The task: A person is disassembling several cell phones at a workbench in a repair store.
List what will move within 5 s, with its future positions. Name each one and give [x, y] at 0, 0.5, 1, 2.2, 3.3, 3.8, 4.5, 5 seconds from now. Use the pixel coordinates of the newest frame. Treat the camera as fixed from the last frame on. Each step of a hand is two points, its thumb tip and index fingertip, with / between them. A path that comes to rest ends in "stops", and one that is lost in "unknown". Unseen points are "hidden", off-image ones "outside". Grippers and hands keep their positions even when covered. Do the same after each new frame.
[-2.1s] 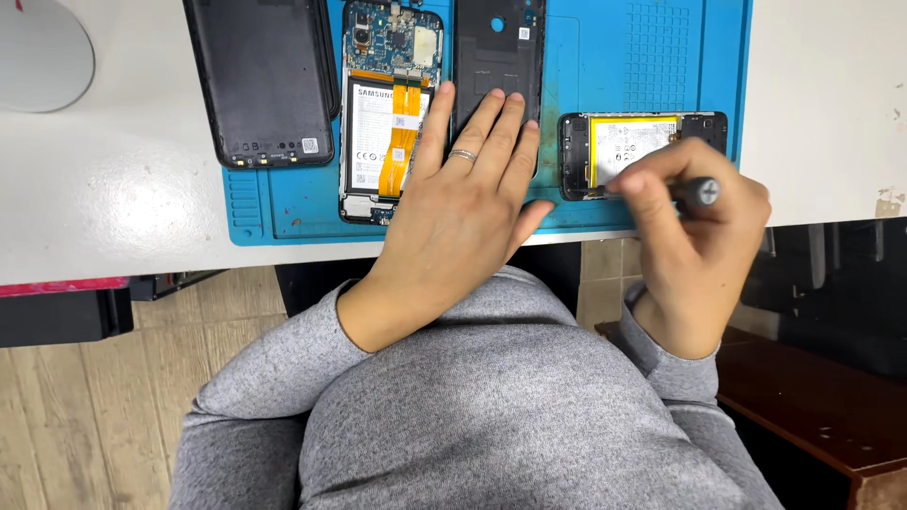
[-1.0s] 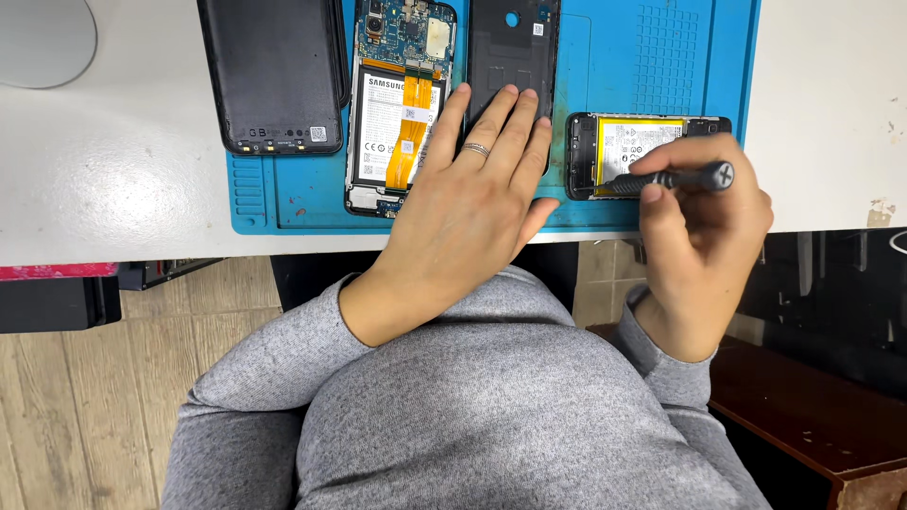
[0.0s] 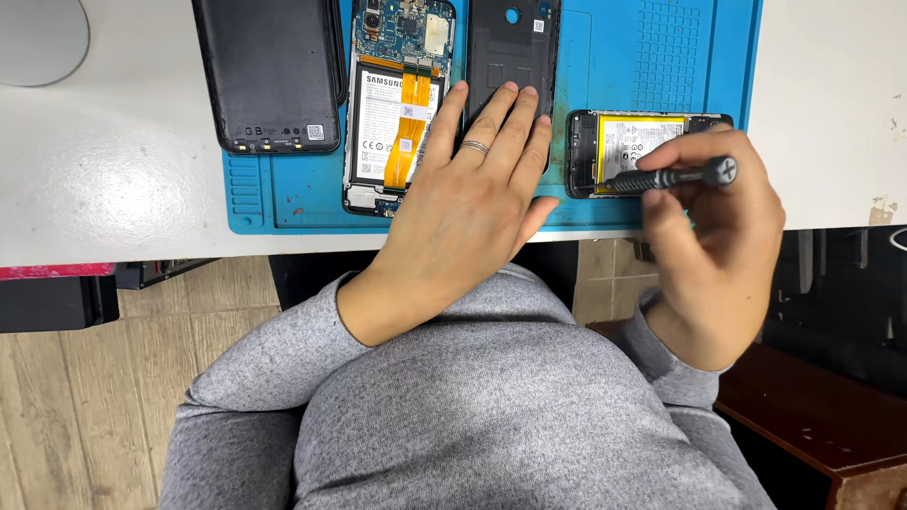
dark gray precision screwdriver: [662, 178] [670, 169] [665, 193] [695, 142] [680, 126] [678, 132] [677, 135] [679, 127]
right hand: [649, 180]/[655, 169] [645, 165]/[666, 154] [656, 166]/[652, 175] [716, 135]/[678, 134] [687, 119]/[655, 121] [680, 106]/[663, 129] [671, 127]/[652, 128] [662, 113]/[669, 115]

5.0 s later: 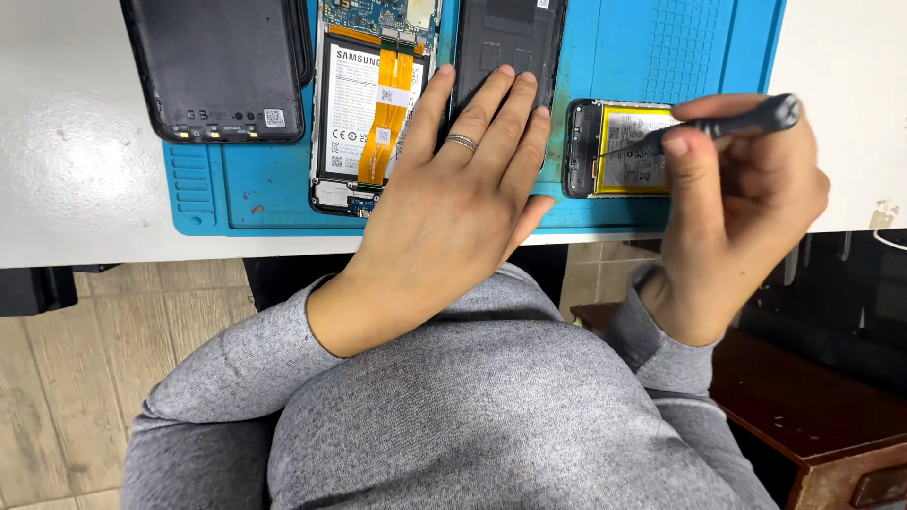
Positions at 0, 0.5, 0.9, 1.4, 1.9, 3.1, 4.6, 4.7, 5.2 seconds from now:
dark gray precision screwdriver: [700, 132] [687, 138] [700, 105] [706, 140] [695, 135] [701, 133] [712, 157] [708, 152] [707, 140]
left hand: [557, 196]/[541, 113] [571, 175]/[584, 110] [552, 155]/[559, 99] [562, 149]/[567, 102] [563, 155]/[566, 104] [545, 270]/[552, 135] [540, 235]/[583, 201] stops
right hand: [683, 115]/[689, 116] [676, 147]/[643, 136] [674, 90]/[671, 103] [701, 106]/[655, 141] [684, 121]/[674, 123] [688, 124]/[697, 123] [707, 144]/[707, 144] [724, 147]/[685, 144] [704, 136]/[709, 127]

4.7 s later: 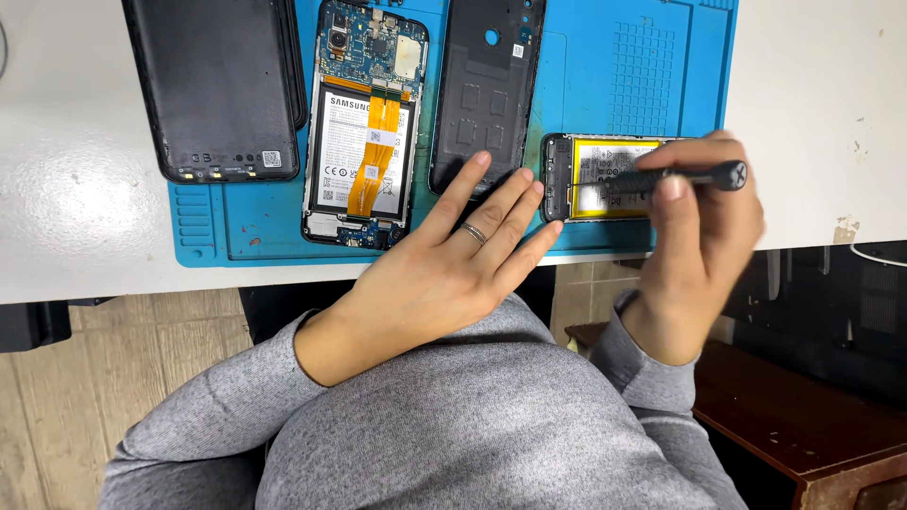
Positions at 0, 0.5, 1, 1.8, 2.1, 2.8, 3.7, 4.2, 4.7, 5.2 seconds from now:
right hand: [675, 176]/[645, 172] [660, 166]/[666, 157] [648, 180]/[644, 169] [645, 166]/[657, 169] [646, 182]/[644, 179] [618, 178]/[642, 162] [658, 174]/[680, 166] [660, 177]/[679, 167] [664, 184]/[685, 177] [659, 187]/[681, 181]

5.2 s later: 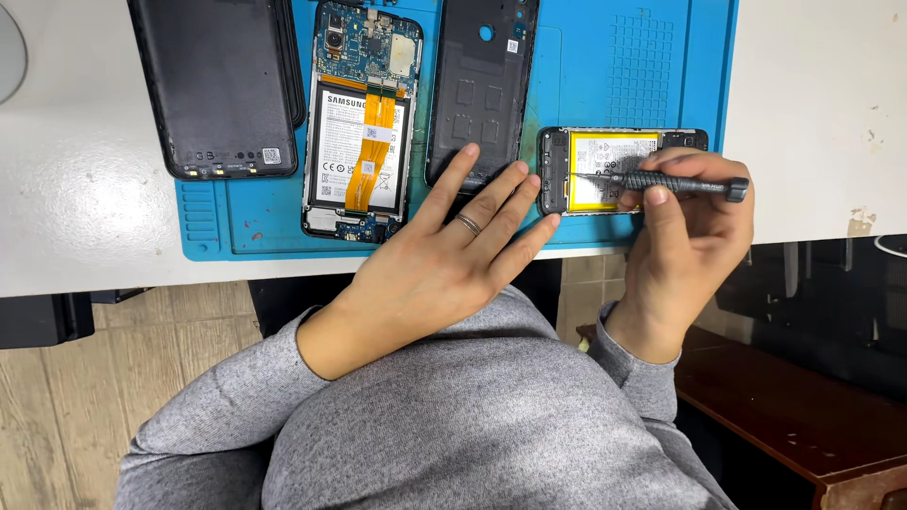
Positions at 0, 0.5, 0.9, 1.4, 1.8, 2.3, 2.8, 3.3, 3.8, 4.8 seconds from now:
dark gray precision screwdriver: [663, 183] [662, 186] [661, 186] [662, 186] [662, 189] [661, 190] [671, 184] [703, 193] [763, 184] [753, 178]
left hand: [520, 249]/[552, 218] [519, 249]/[558, 218] [519, 249]/[559, 218] [515, 250]/[558, 218] [515, 246]/[558, 217] [520, 245]/[561, 217] [541, 266]/[556, 226] [568, 174]/[561, 176] [569, 96]/[565, 106] [523, 144]/[526, 122]
right hand: [652, 182]/[675, 175] [654, 184]/[677, 178] [653, 184]/[674, 178] [651, 184]/[675, 179] [652, 187]/[675, 182] [648, 185]/[670, 181] [660, 183]/[682, 179] [698, 192]/[720, 188] [755, 180]/[778, 177] [741, 178]/[768, 176]

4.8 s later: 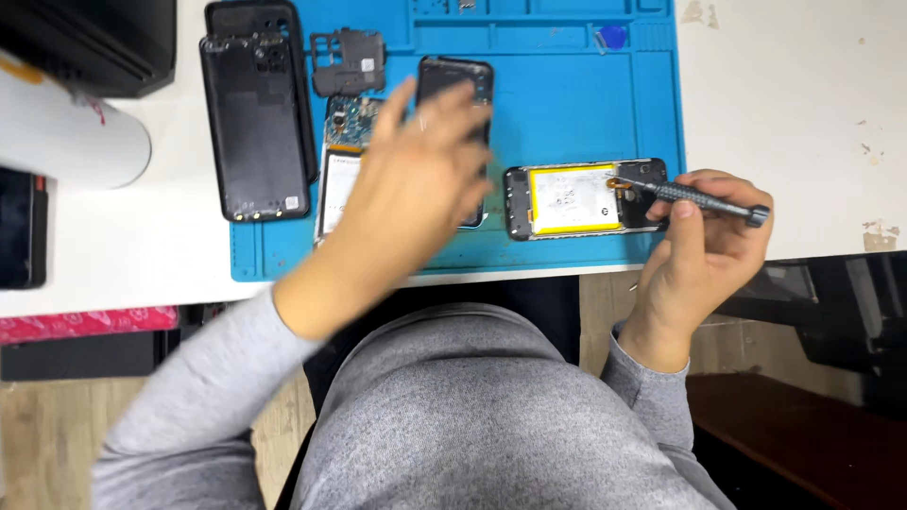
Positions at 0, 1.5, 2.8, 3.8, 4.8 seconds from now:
dark gray precision screwdriver: [694, 197] [569, 213] [554, 216] [588, 226] [524, 299]
left hand: [484, 185]/[484, 167] [500, 257]/[488, 240] [500, 259]/[487, 240] [502, 259]/[490, 239] [495, 253]/[485, 235]
right hand: [683, 197]/[708, 194] [554, 219]/[557, 202] [544, 212]/[549, 212] [608, 223]/[605, 224] [505, 329]/[518, 311]

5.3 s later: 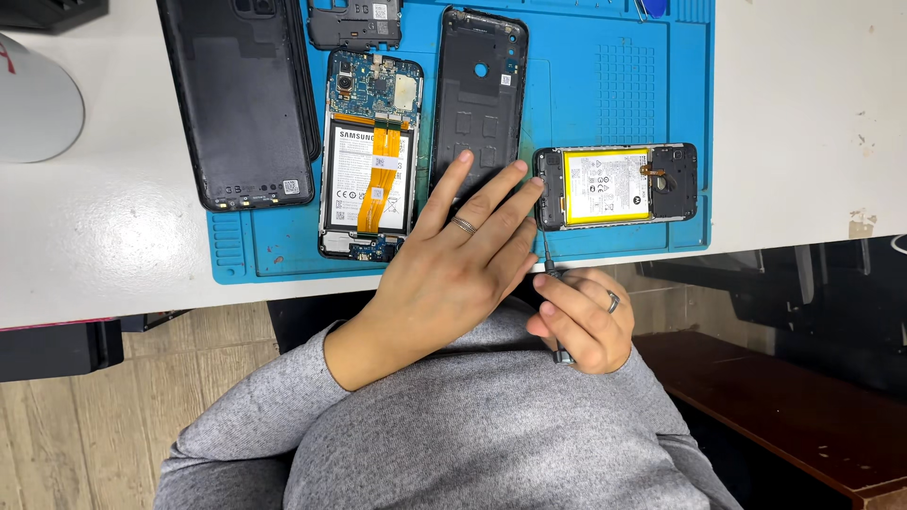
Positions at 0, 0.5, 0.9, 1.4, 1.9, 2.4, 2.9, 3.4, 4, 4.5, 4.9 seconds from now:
dark gray precision screwdriver: [553, 292] [553, 293] [546, 285] [544, 291] [544, 292] [548, 291] [541, 287] [560, 292] [637, 208] [626, 204] [620, 206]
right hand: [533, 327]/[549, 309] [530, 323]/[546, 305] [512, 308]/[525, 301] [518, 324]/[529, 309] [522, 323]/[531, 306] [525, 325]/[533, 308] [516, 324]/[525, 304] [537, 325]/[547, 308] [645, 217]/[647, 193] [623, 209]/[630, 192] [624, 205]/[592, 199]

